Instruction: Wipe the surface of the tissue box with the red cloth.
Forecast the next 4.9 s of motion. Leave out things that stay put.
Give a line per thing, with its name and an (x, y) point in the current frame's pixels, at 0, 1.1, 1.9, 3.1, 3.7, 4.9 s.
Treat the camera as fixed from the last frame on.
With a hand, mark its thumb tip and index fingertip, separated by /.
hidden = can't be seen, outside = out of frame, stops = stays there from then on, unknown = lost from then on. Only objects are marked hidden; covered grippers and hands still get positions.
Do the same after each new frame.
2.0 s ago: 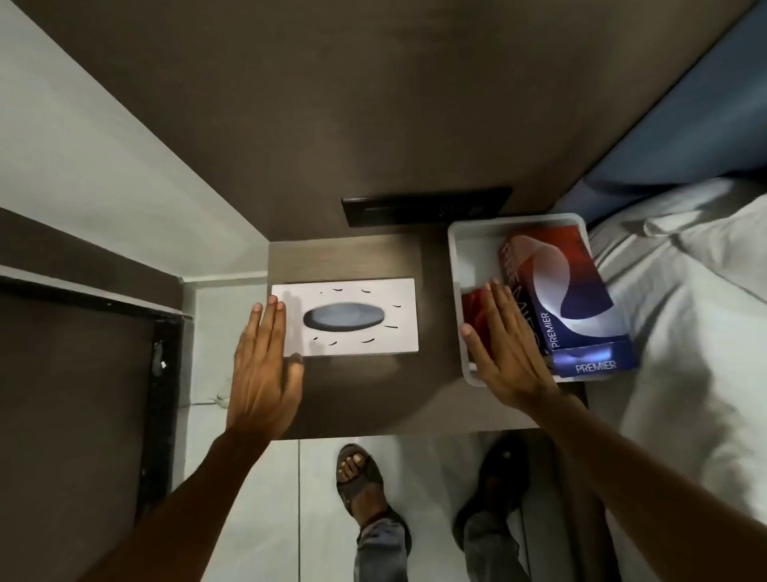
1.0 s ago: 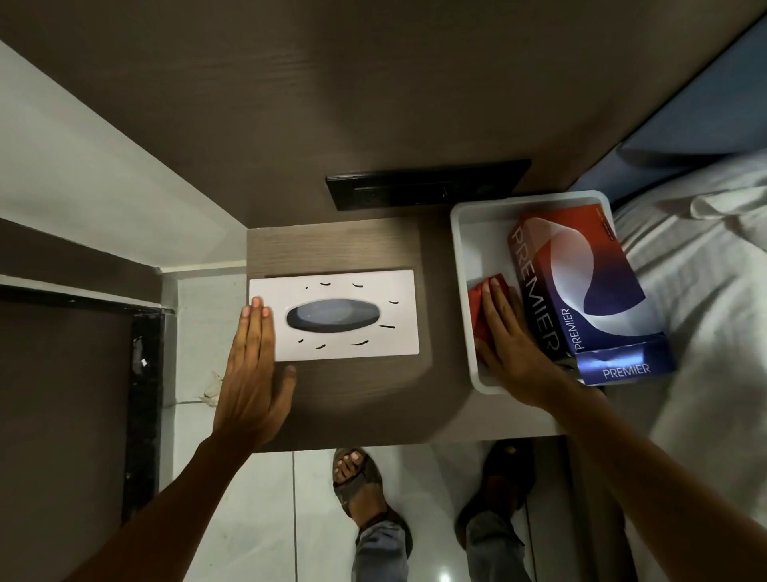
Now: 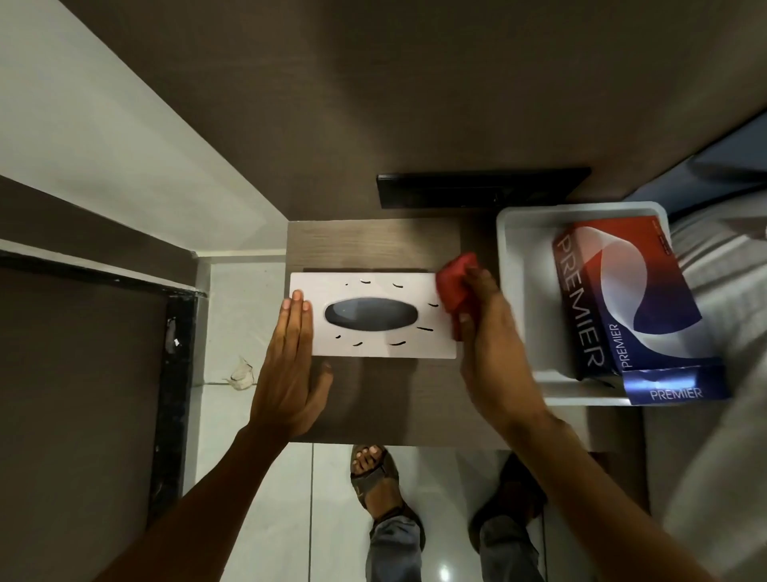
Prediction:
red cloth: (459, 290) (395, 274) (368, 274) (432, 330) (430, 330) (378, 326)
left hand: (327, 361)/(308, 308) (322, 360)/(307, 305) (325, 358)/(306, 306) (331, 368)/(308, 305) (345, 377)/(307, 305) (341, 373)/(305, 305)
right hand: (462, 318)/(468, 271) (385, 300)/(392, 261) (361, 306)/(350, 257) (406, 367)/(408, 326) (410, 368)/(410, 325) (363, 368)/(349, 324)

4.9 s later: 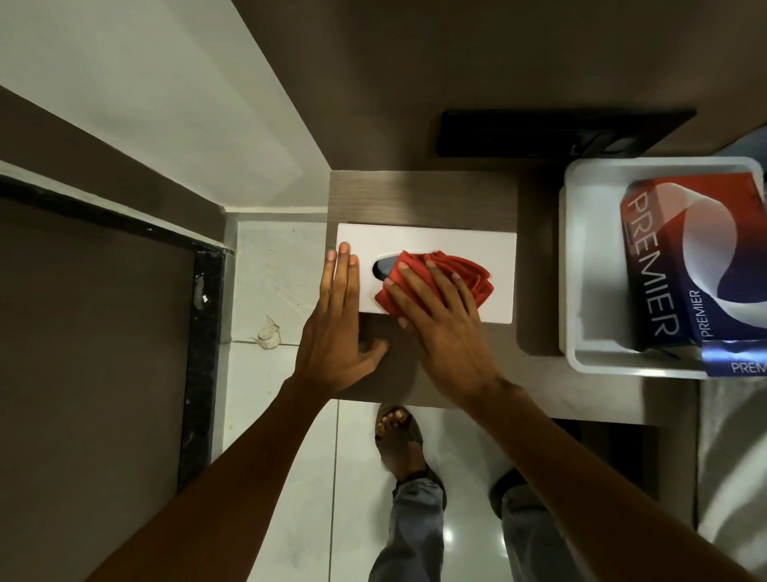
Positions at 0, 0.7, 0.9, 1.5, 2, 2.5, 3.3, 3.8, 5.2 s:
red cloth: (435, 282) (435, 283) (433, 282) (434, 282) (470, 291) (486, 284) (487, 283) (510, 243) (376, 254)
left hand: (388, 331)/(353, 258) (372, 304)/(352, 259) (370, 304)/(351, 259) (366, 298)/(351, 257) (376, 300)/(360, 258) (373, 300)/(360, 257) (380, 299)/(367, 257) (380, 299)/(367, 259) (359, 343)/(345, 303)
right hand: (411, 327)/(400, 279) (409, 318)/(403, 275) (407, 321)/(398, 271) (413, 324)/(400, 272) (456, 342)/(449, 285) (509, 324)/(505, 283) (500, 321)/(492, 279) (508, 275)/(520, 238) (402, 296)/(372, 252)

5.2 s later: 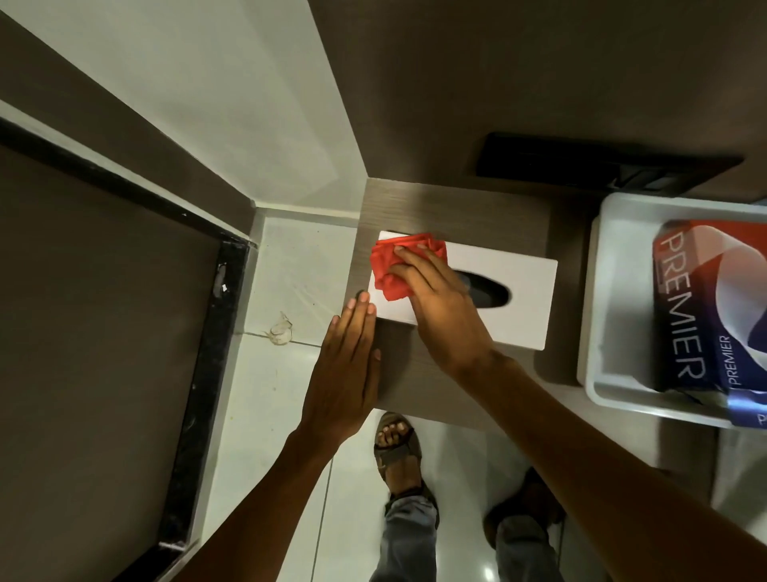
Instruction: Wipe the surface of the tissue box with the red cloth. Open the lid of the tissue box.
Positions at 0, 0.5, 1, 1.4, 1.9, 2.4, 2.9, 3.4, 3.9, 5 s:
red cloth: (404, 263) (545, 292) (613, 320) (610, 328) (627, 347) stops
left hand: (376, 348)/(368, 307) (394, 338)/(384, 292) (415, 319)/(397, 274) (417, 320)/(398, 273) (400, 290)/(379, 259) (384, 259)/(384, 266) (389, 248)/(388, 264) (385, 250)/(380, 272) (384, 242)/(375, 266) (393, 245)/(380, 278)
right hand: (425, 307)/(401, 260) (568, 294)/(573, 269) (624, 354)/(634, 307) (607, 358)/(629, 311) (563, 329)/(584, 292) (552, 285)/(542, 291) (551, 282)/(536, 293) (547, 278)/(534, 300) (548, 279)/(542, 297) (543, 274)/(536, 302)

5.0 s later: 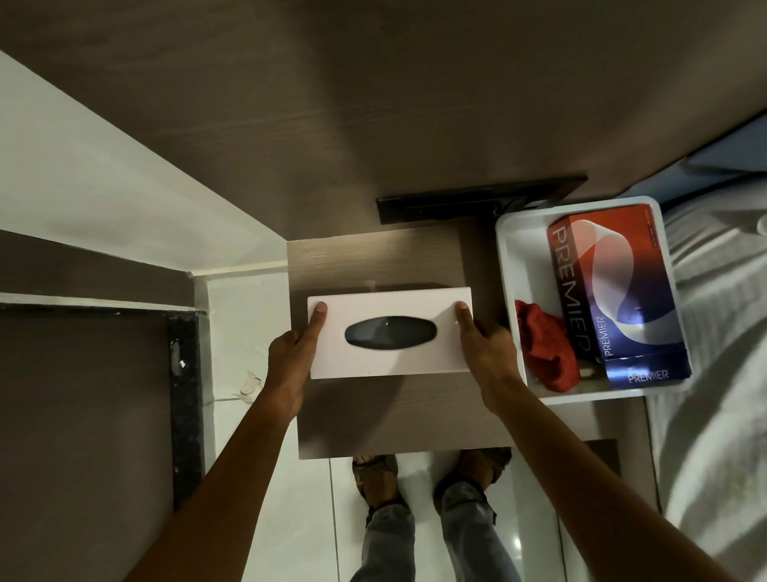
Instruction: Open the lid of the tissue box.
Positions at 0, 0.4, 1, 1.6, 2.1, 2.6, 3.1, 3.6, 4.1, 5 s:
left hand: (321, 309)/(320, 336) (322, 310)/(319, 342) (322, 313)/(321, 351) (320, 311)/(318, 351) (323, 312)/(322, 346) stops

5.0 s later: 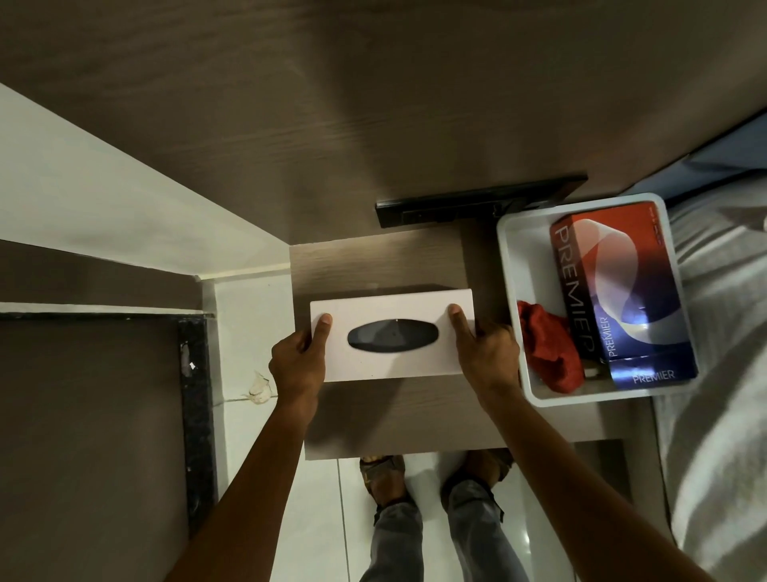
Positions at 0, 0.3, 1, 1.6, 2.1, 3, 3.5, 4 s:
left hand: (326, 318)/(325, 349) (326, 318)/(327, 346) (325, 318)/(324, 352) (326, 319)/(322, 353) (328, 324)/(326, 339) (332, 309)/(319, 318) (329, 299)/(320, 332) (334, 298)/(320, 335)
right hand: (455, 306)/(461, 328) (454, 306)/(461, 329) (456, 305)/(464, 336) (455, 304)/(468, 344) (459, 307)/(469, 344) (448, 309)/(465, 331) (448, 299)/(460, 324) (440, 288)/(463, 319)

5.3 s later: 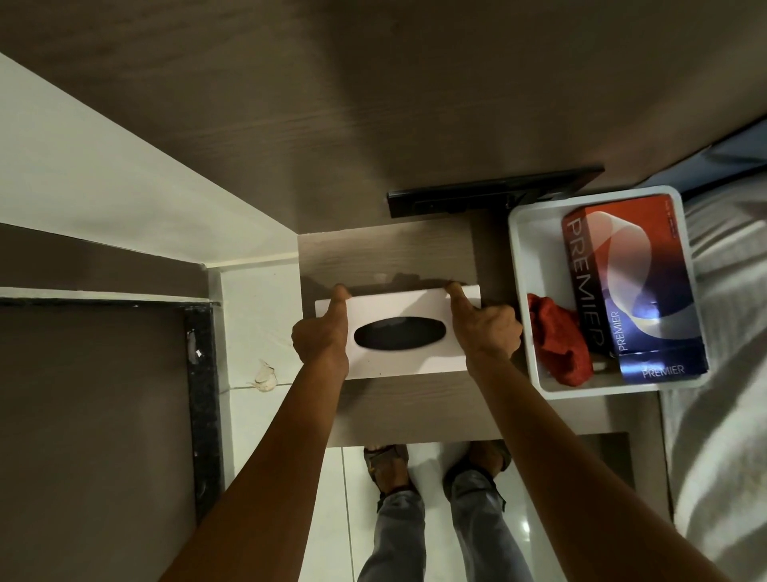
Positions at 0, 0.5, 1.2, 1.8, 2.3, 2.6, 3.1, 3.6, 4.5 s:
white tissue box lid with oval slot: (399, 332) (400, 335) (401, 338) (402, 342) (403, 368) (411, 437) (420, 455) (415, 415) (416, 402)
left hand: (340, 288)/(321, 320) (337, 288)/(321, 316) (339, 294)/(326, 319) (341, 301)/(326, 320) (334, 337)/(322, 349) (340, 397)/(321, 411) (383, 426)/(347, 425) (370, 392)/(348, 398) (375, 379)/(336, 371)
right hand: (452, 281)/(478, 315) (455, 281)/(478, 311) (452, 286)/(471, 323) (455, 289)/(475, 330) (457, 323)/(474, 355) (477, 398)/(487, 407) (473, 412)/(485, 425) (468, 385)/(484, 391) (484, 388)/(502, 361)

